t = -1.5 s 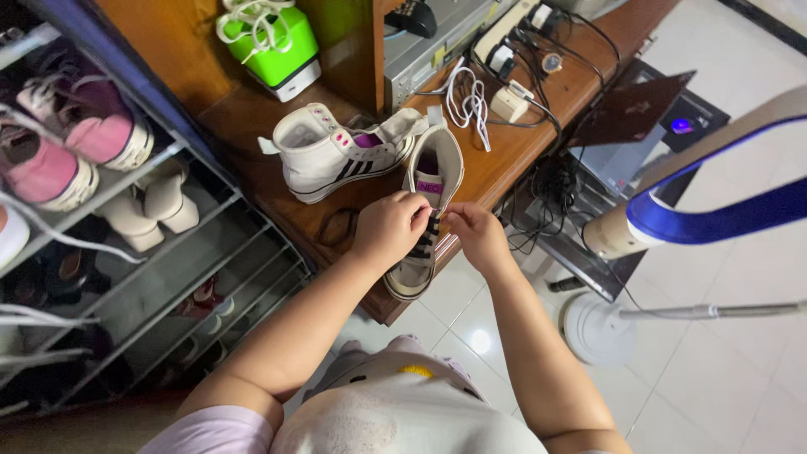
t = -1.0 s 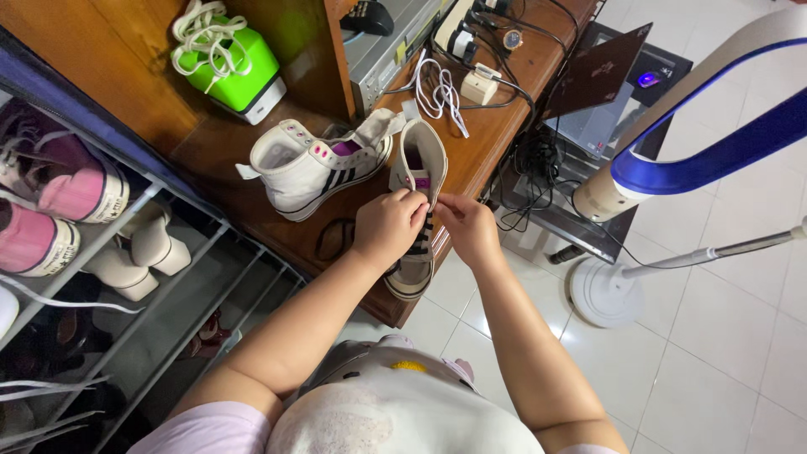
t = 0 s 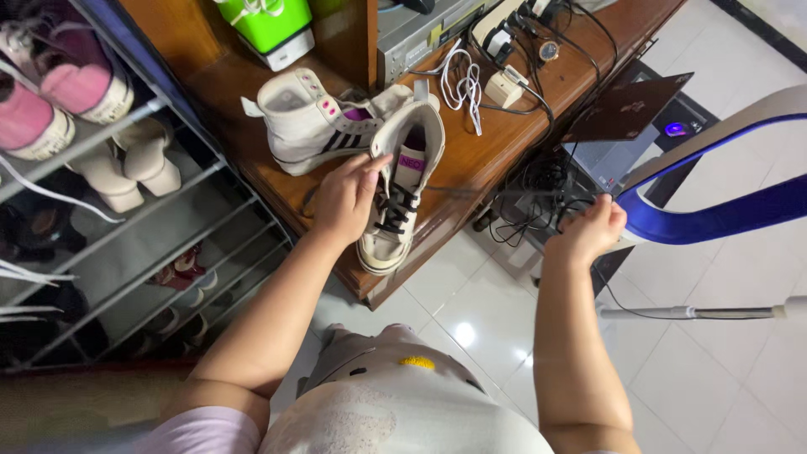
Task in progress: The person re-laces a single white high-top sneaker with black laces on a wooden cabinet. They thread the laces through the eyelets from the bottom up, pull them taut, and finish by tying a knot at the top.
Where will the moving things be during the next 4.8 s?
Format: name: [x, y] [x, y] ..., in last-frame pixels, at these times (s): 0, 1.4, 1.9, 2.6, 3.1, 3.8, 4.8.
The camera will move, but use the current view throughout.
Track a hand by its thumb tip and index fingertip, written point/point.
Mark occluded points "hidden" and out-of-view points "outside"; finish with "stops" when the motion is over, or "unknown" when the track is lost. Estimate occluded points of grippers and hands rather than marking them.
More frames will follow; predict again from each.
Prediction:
white high-top sneaker: [401, 187] [382, 188] [385, 193] [423, 196] [410, 201] [393, 200] [393, 201]
black shoelace: [406, 204] [387, 206] [388, 226] [423, 214] [415, 217] [382, 221] [383, 223]
left hand: [374, 167]/[387, 154] [373, 189]/[377, 173] [392, 185]/[395, 168] [428, 152]/[430, 142] [386, 143]/[366, 131] [369, 173]/[367, 172] [369, 195]/[369, 182]
right hand: [603, 197]/[600, 204] [414, 200]/[419, 201] [431, 214]/[435, 218] [434, 232]/[445, 226] [486, 216]/[476, 192] [389, 197]/[378, 179] [381, 192]/[375, 168]

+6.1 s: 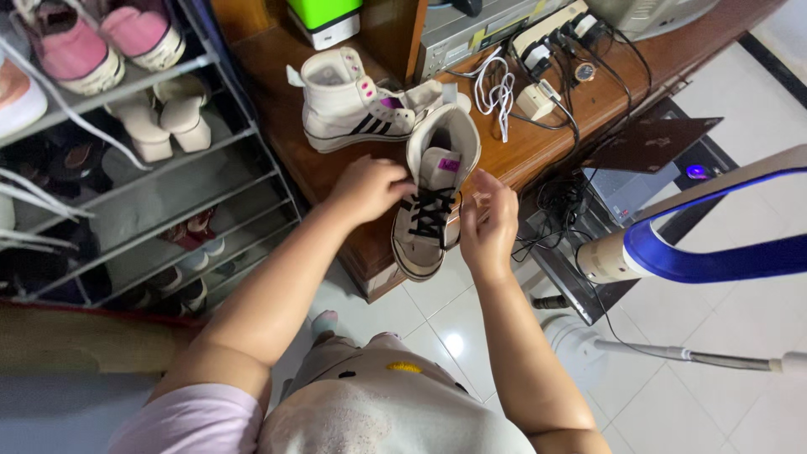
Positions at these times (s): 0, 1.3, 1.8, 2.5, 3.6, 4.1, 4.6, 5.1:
black shoelace: [431, 212] [428, 207] [422, 211] [421, 210] [420, 195] [409, 200] [420, 206] [418, 206]
left hand: [411, 191]/[395, 185] [407, 166]/[406, 173] [392, 161]/[401, 164] [421, 151]/[413, 185] [403, 154]/[394, 147] [396, 146]/[390, 138] [390, 176]/[390, 169] [356, 193]/[364, 197]
right hand: [471, 200]/[480, 178] [458, 210]/[467, 196] [442, 196]/[446, 194] [436, 187]/[444, 179] [423, 199]/[419, 180] [409, 200]/[413, 199] [431, 217]/[435, 199] [405, 265]/[401, 251]

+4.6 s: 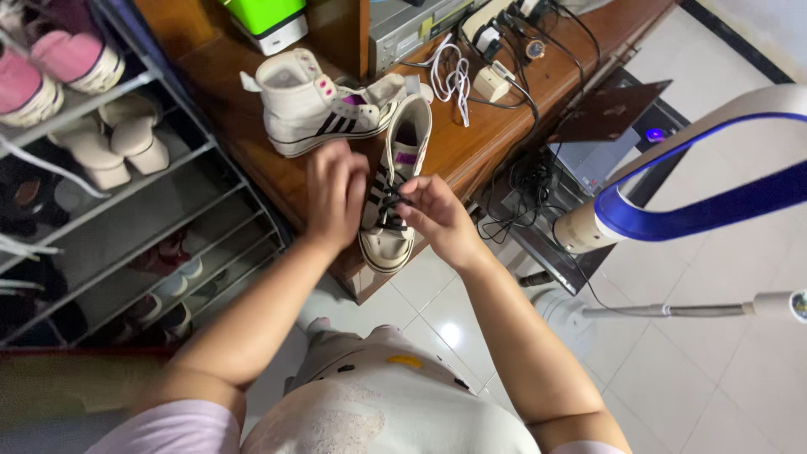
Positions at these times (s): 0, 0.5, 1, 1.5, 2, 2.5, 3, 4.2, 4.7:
black shoelace: [392, 204] [391, 205] [387, 205] [386, 196] [386, 197] [380, 191] [387, 193] [414, 194] [407, 192]
left hand: [358, 179]/[357, 173] [328, 202]/[337, 204] [310, 195]/[316, 233] [348, 200]/[369, 200] [350, 182]/[367, 174] [336, 208]/[351, 216] [336, 199]/[342, 173] [414, 157]/[409, 157] [397, 158]/[392, 160]
right hand: [405, 214]/[406, 195] [388, 264]/[382, 251] [364, 257]/[362, 245] [366, 224]/[374, 214] [409, 187]/[406, 188] [397, 188]/[390, 182] [391, 192]/[389, 185] [429, 181]/[426, 166] [424, 183]/[419, 166]

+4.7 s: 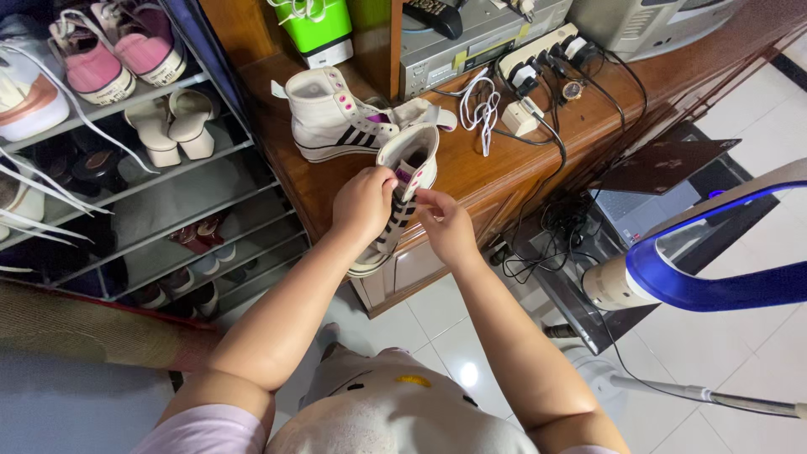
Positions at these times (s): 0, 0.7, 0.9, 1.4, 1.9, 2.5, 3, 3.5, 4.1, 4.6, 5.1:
white high-top sneaker: [395, 199] [397, 201] [397, 201] [395, 203] [378, 199] [387, 206] [390, 208] [379, 203] [385, 201] [385, 203] [376, 202]
black shoelace: [400, 214] [406, 208] [404, 210] [397, 218] [383, 218] [385, 231] [382, 227] [389, 220] [385, 220] [396, 224] [374, 223]
left hand: [394, 181]/[390, 182] [405, 189]/[396, 194] [394, 175]/[394, 187] [396, 169]/[386, 183] [379, 185]/[373, 177] [400, 203]/[396, 200] [406, 202]/[402, 197] [392, 180]/[398, 176] [394, 182]/[396, 188] [391, 195]/[384, 191] [391, 194]/[388, 189]
right hand: [420, 209]/[420, 192] [432, 201]/[433, 196] [540, 186]/[536, 186] [469, 199]/[462, 200] [422, 210]/[429, 204] [433, 220]/[422, 217] [410, 222]/[422, 219] [434, 218]/[427, 229] [407, 212]/[418, 208] [435, 200]/[434, 218] [405, 202]/[414, 198]

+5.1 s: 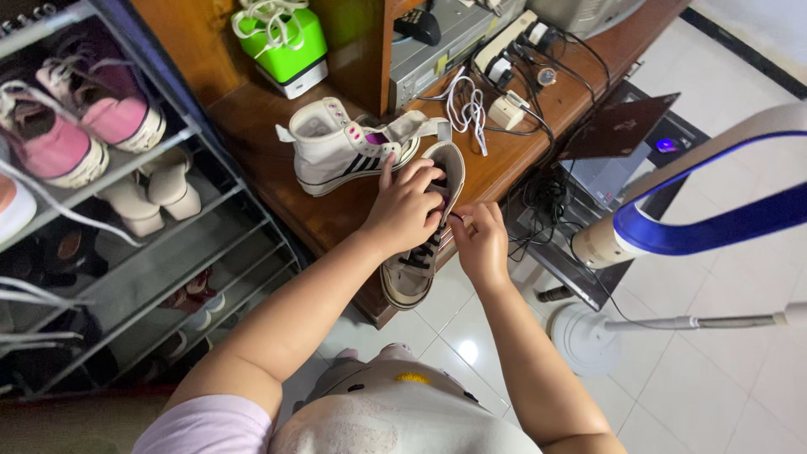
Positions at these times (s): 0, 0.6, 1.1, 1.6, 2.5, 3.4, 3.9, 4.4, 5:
black shoelace: [425, 246] [408, 235] [408, 235] [410, 240] [420, 237] stops
left hand: [437, 213]/[432, 209] [424, 200]/[405, 193] [407, 195]/[406, 190] [401, 193]/[403, 193] [400, 209]/[399, 201] [335, 204]/[333, 203] [386, 217]/[376, 201] [411, 212]/[406, 211] [398, 207]/[390, 203]
right hand: [451, 218]/[459, 212] [482, 221]/[476, 192] [427, 217]/[425, 170] [418, 204]/[424, 205] [415, 203]/[407, 176] [460, 215]/[456, 194] [459, 230]/[462, 212] [453, 220]/[456, 205] [427, 215]/[430, 203]

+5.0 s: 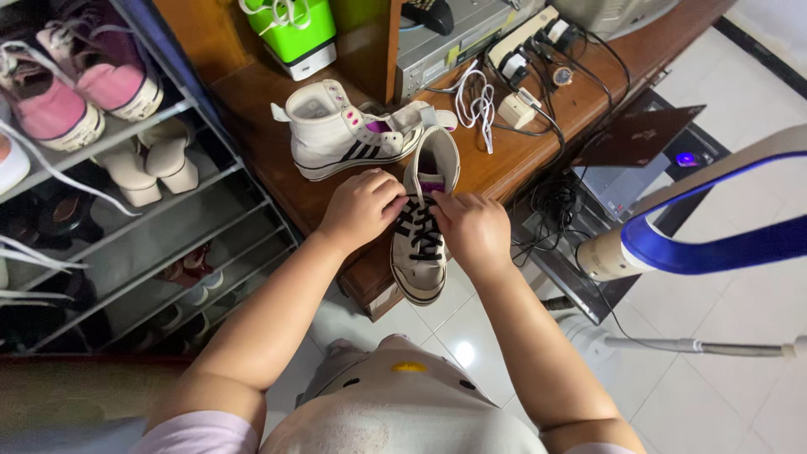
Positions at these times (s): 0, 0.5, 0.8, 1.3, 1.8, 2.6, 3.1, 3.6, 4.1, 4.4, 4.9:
black shoelace: [425, 227] [421, 228] [418, 229] [412, 227] [413, 229] [398, 215] [415, 233] [441, 229] [420, 225] [404, 225] [398, 232]
left hand: [405, 201]/[398, 196] [401, 207]/[394, 201] [389, 200]/[385, 198] [387, 202]/[388, 188] [409, 203]/[405, 198] [387, 197]/[381, 191] [382, 196]/[375, 172] [442, 233]/[470, 232] [323, 163]/[324, 171] [247, 105]/[249, 118] [366, 182]/[376, 193]
right hand: [435, 211]/[438, 199] [435, 204]/[445, 201] [428, 203]/[438, 200] [435, 213]/[435, 195] [431, 212]/[432, 203] [384, 244]/[376, 232] [438, 233]/[436, 225] [458, 220]/[456, 217] [493, 212]/[491, 224] [485, 227]/[481, 230] [452, 219]/[449, 213]

